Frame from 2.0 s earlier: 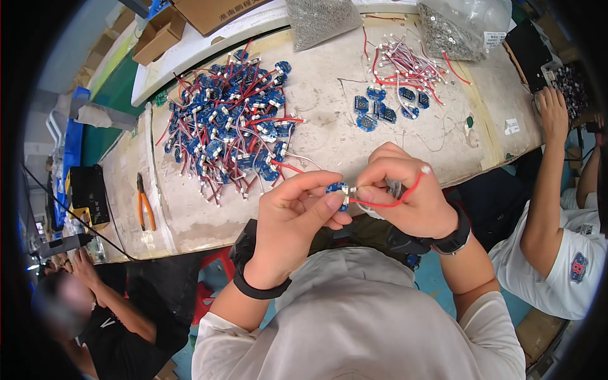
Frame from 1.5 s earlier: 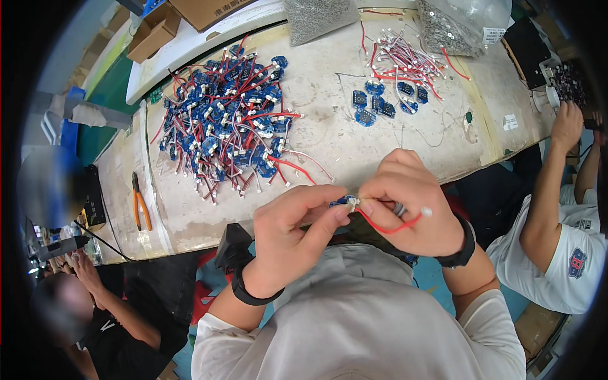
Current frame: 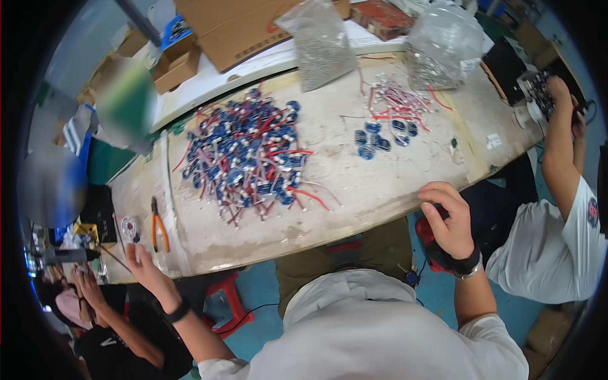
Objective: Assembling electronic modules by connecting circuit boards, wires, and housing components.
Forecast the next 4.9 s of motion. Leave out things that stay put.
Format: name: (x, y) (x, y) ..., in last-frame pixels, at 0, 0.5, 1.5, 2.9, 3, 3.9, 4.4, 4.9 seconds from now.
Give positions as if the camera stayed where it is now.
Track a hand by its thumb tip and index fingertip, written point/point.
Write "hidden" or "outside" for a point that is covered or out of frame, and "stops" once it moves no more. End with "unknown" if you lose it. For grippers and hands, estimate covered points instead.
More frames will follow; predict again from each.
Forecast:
left hand: (141, 248)/(133, 244) (211, 269)/(210, 259) (286, 302)/(286, 300) (270, 285)/(276, 288) (270, 285)/(275, 288) (306, 237)/(293, 224) (314, 291)/(311, 290) (276, 284)/(269, 255)
right hand: (426, 209)/(425, 199) (428, 215)/(426, 208) (423, 228)/(422, 224) (395, 247)/(393, 251) (394, 241)/(392, 245) (411, 240)/(410, 232) (392, 254)/(395, 247) (410, 263)/(413, 257)

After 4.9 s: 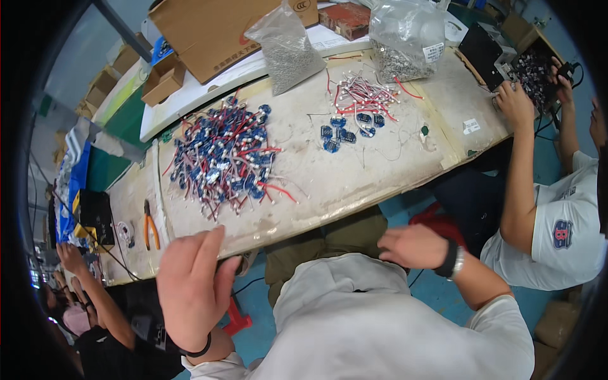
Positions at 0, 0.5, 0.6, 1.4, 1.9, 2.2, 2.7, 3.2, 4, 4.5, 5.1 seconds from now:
red and white connector wire: hidden (358, 120) (358, 121) (362, 115) (351, 120) (370, 131) (398, 147) (346, 160) (337, 173) stops
small blue circuit board: (349, 137) (349, 137) (349, 137) (349, 137) (349, 137) (349, 137) (338, 149) (325, 165) (315, 174) stops
left hand: (235, 262)/(225, 231) (288, 183)/(291, 154) (291, 203)/(295, 172) (318, 184)/(321, 154) (337, 153)/(334, 134) (341, 162)/(343, 163) (341, 144)/(349, 132) (321, 168)/(316, 152) (312, 175)/(306, 164) (323, 182)/(315, 169) (320, 180)/(318, 165)
right hand: (388, 253)/(391, 247) (372, 112)/(371, 109) (365, 111)/(367, 109) (356, 108)/(353, 111) (355, 124)/(354, 127) (365, 160)/(359, 152) (395, 149)/(391, 145) (347, 163)/(344, 161) (328, 177)/(328, 178) (336, 179)/(337, 177) (332, 177)/(334, 177)

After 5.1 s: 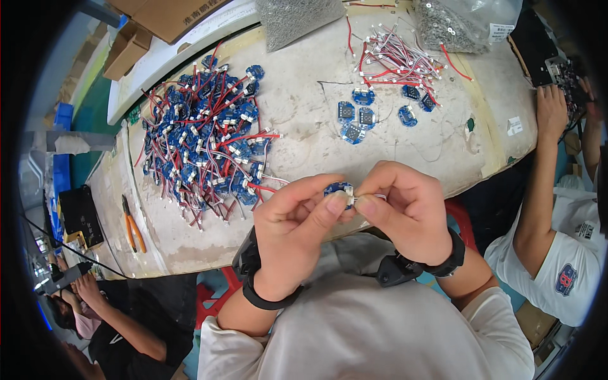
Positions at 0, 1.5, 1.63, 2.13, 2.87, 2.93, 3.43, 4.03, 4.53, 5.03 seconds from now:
red and white connector wire: (372, 197) (320, 240) (334, 244) (345, 246) (355, 249) (356, 250) (384, 248) (375, 213) (377, 221) (375, 216)
small blue circuit board: (339, 192) (273, 225) (287, 227) (296, 227) (305, 230) (307, 230) (345, 228) (345, 198) stops
round white plastic housing: hidden (372, 61) (403, 141) (383, 153) (390, 164) (388, 165) (382, 182) (375, 192) stops
left hand: (340, 204)/(339, 178) (277, 229)/(276, 211) (285, 230)/(284, 210) (295, 232)/(294, 212) (303, 236)/(304, 215) (305, 236)/(306, 214) (344, 235)/(348, 215) (342, 207)/(344, 185) stops
right hand: (360, 204)/(361, 202) (372, 76)/(350, 15) (405, 168)/(411, 117) (407, 177)/(408, 141) (410, 151)/(396, 147) (408, 153)/(395, 150) (409, 164)/(391, 171) (372, 200)/(368, 194) (369, 204)/(370, 200) (375, 198)/(378, 197)

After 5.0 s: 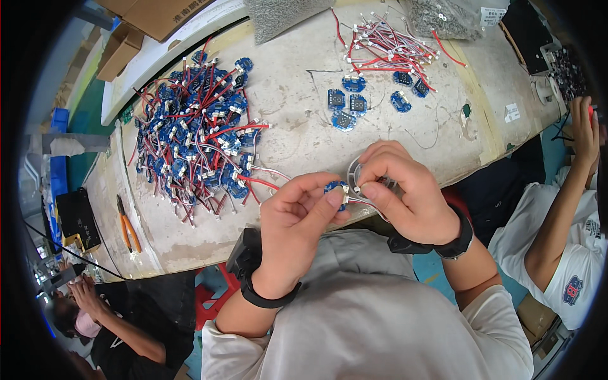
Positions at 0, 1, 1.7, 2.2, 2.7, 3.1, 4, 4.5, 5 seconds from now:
red and white connector wire: (369, 204) hidden (318, 263) (103, 224) hidden hidden hidden hidden hidden
small blue circuit board: (335, 191) (347, 204) (280, 256) (102, 246) (121, 253) stops
round white plastic housing: (370, 180) (363, 183) (328, 221) (101, 239) (105, 235) stops
left hand: (334, 195)/(337, 177) (348, 211)/(347, 197) (276, 256)/(275, 234) (98, 250)/(97, 245) (164, 232)/(149, 223) (178, 228)/(172, 213) (277, 227)/(279, 219) (293, 222)/(293, 217) (298, 223)/(297, 217)
right hand: (368, 186)/(371, 184) (366, 202)/(369, 200) (330, 241)/(330, 219) (362, 191)/(363, 183) (400, 179)/(400, 173) (433, 171)/(437, 164) (456, 71)/(458, 64) (450, 92)/(449, 76) (408, 180)/(409, 166)

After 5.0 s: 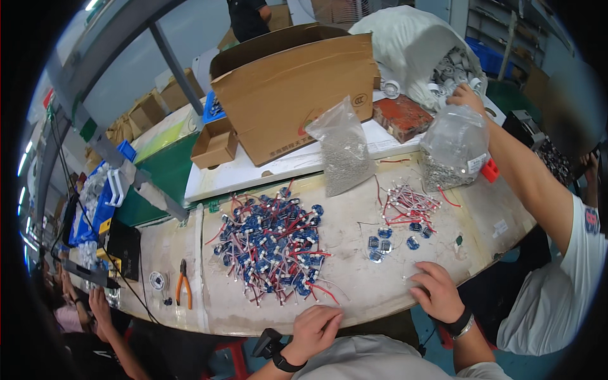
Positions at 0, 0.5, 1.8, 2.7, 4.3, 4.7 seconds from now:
round white plastic housing: (390, 88) (390, 88) (391, 94) (470, 125) hidden hidden
round white plastic housing: hidden hidden hidden (475, 97) (458, 107) (465, 121)
left hand: (339, 316)/(339, 311) (338, 316)/(340, 312) (307, 311)/(316, 311) (302, 308)/(308, 304) unknown
right hand: (415, 292)/(416, 282) (412, 286)/(415, 279) (383, 84)/(383, 80) (466, 124)/(471, 116) (457, 118)/(459, 110) (467, 132)/(463, 123)

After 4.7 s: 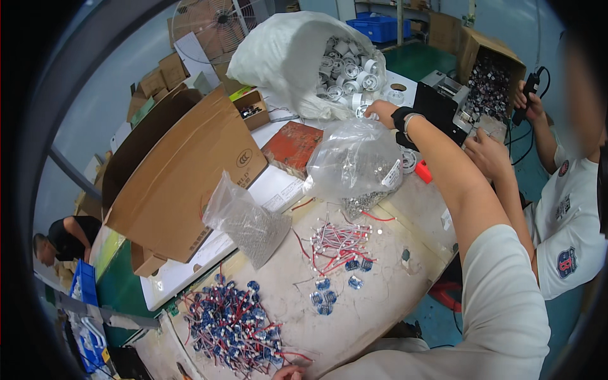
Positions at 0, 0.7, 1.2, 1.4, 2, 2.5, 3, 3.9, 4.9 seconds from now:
round white plastic housing: (369, 113) hidden hidden hidden hidden (439, 145) (439, 145) hidden hidden
right hand: (375, 123)/(367, 116) (372, 193)/(364, 175) outside/(312, 375) (301, 372)/(289, 365) (312, 373)/(306, 365) (374, 343)/(370, 336) (385, 313)/(385, 308) (395, 294)/(390, 291) (323, 331)/(319, 326)

